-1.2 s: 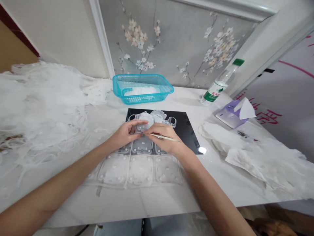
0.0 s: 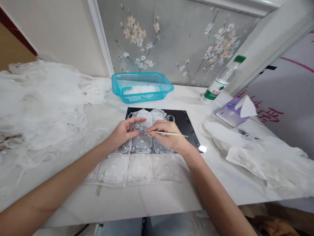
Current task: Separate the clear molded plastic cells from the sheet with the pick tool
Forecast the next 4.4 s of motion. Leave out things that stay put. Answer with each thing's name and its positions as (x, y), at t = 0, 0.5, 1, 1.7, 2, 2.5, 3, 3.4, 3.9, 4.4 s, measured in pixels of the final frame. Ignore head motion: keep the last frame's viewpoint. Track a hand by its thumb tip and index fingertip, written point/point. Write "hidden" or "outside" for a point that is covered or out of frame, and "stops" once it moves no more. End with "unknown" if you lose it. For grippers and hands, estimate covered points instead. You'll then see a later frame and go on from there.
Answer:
white pick tool: (167, 134) (166, 133) (165, 135) (167, 135) (195, 122) (189, 127) (156, 137) (159, 133) (206, 115) (207, 118)
clear molded plastic cell: (143, 120) (143, 120) (143, 120) (143, 120) (143, 123) (142, 124) (140, 125) (145, 125) (189, 111) (191, 115)
right hand: (149, 133)/(146, 134) (150, 133)/(147, 134) (152, 133)/(149, 136) (155, 133)/(153, 136) (171, 114)/(167, 114) (182, 112)/(176, 102) (146, 133)/(141, 129) (151, 125)/(148, 127) (200, 106)/(193, 108) (201, 110)/(197, 112)

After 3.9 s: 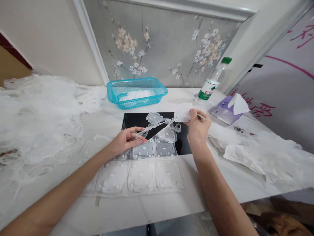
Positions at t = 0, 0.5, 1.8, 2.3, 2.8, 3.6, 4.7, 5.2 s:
white pick tool: (200, 116) (202, 118) (159, 137) (169, 128) (170, 131) (173, 137) (171, 135) (170, 120)
clear molded plastic cell: (183, 113) (186, 117) (149, 135) (157, 128) (152, 132) (141, 142) (143, 139) (168, 117)
left hand: (144, 141)/(145, 130) (133, 146)/(136, 147) (141, 132)/(131, 136) (138, 133)/(126, 138) (142, 135)/(140, 128) (125, 140)/(120, 155) (126, 137)/(127, 151) (145, 136)/(144, 136)
right hand: (194, 108)/(187, 110) (195, 111)/(192, 113) (147, 142)/(149, 133) (162, 119)/(161, 123) unknown

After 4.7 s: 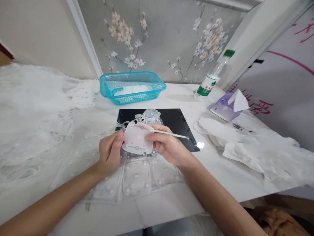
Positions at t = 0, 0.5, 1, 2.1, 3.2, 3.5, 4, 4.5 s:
white pick tool: (169, 134) (168, 117) (172, 117) (177, 116) (192, 107) (193, 110) (180, 117) (178, 120)
clear molded plastic cell: (138, 138) (165, 114) (167, 111) (140, 76) stops
left hand: (119, 135)/(120, 151) (141, 134)/(140, 134) (141, 138)/(139, 139) (128, 129)/(127, 123) (151, 130)/(148, 118) stops
right hand: (145, 138)/(136, 127) (162, 117)/(164, 108) (173, 113)/(168, 112) (165, 114)/(173, 115) (202, 97)/(186, 106) (188, 96)/(183, 111) (160, 111)/(174, 122) (158, 113)/(171, 125)

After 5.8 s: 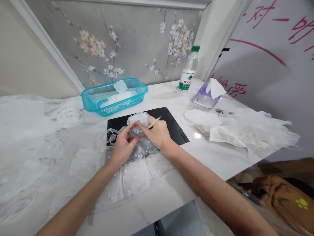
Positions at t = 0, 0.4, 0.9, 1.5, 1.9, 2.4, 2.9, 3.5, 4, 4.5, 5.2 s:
white pick tool: (154, 123) (164, 118) (162, 120) (152, 125) (162, 119) (163, 118) (159, 120) (155, 130) (152, 130) (174, 113) (172, 115)
clear molded plastic cell: (139, 125) (139, 125) (139, 125) (139, 125) (139, 125) (139, 125) (139, 125) (137, 126) (140, 125) (163, 109) (165, 111)
left hand: (141, 136)/(139, 122) (140, 136)/(137, 122) (141, 136)/(139, 122) (141, 136)/(138, 122) (140, 135)/(136, 122) (141, 135)/(137, 122) (140, 136)/(139, 122) (140, 131)/(136, 123) (143, 132)/(139, 126) (145, 135)/(140, 127) (142, 133)/(134, 143)
right hand: (137, 123)/(149, 130) (146, 115)/(159, 125) (143, 117)/(157, 126) (137, 124)/(146, 129) (144, 116)/(159, 125) (144, 116)/(159, 124) (141, 123)/(155, 127) (139, 128)/(139, 128) (142, 126)/(142, 126) (173, 100)/(171, 105) (166, 104)/(164, 104)

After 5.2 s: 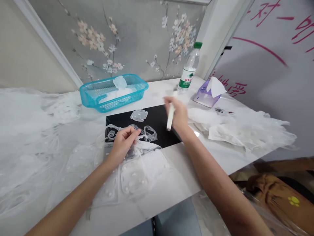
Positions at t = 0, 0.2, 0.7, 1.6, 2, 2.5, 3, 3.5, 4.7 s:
white pick tool: (171, 113) (163, 119) (165, 122) (144, 133) (138, 133) (134, 141) (132, 149) (132, 153) (134, 154)
clear molded plastic sheet: (132, 162) (132, 160) (136, 146) (137, 138) (140, 138) (140, 138) (140, 136) stops
clear molded plastic cell: (165, 108) (146, 114) stops
left hand: (141, 130)/(133, 140) (138, 129)/(136, 135) (129, 126)/(126, 120) (106, 143)/(93, 131) (112, 144)/(111, 133) (111, 145)/(111, 131) (111, 147)/(112, 132) stops
right hand: (166, 102)/(164, 101) (147, 114)/(150, 116) (154, 121)/(160, 118) (136, 116)/(134, 110) (118, 129)/(119, 128) (116, 142)/(113, 144) (115, 145)/(113, 146) (114, 146)/(115, 147) (122, 148)/(121, 148)

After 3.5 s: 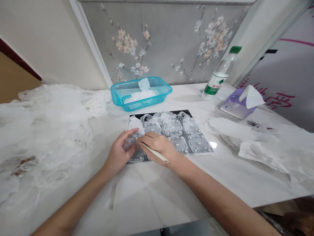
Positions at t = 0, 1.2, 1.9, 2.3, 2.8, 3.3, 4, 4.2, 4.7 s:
white pick tool: (154, 152) (154, 154) (155, 151) (152, 151) (154, 151) (163, 137) (169, 136) (165, 140) (156, 142)
left hand: (137, 144)/(138, 130) (137, 143)/(138, 130) (135, 141)/(135, 128) (136, 145)/(141, 132) (133, 141)/(136, 128) (138, 143)/(140, 135) (135, 154)/(139, 132) (132, 152)/(134, 138) unknown
right hand: (139, 143)/(138, 144) (144, 146)/(143, 145) (144, 145)/(143, 145) (146, 146)/(143, 145) (146, 144)/(145, 144) (149, 134)/(149, 137) (144, 136)/(142, 135) (143, 138)/(141, 135) (137, 152)/(136, 156)

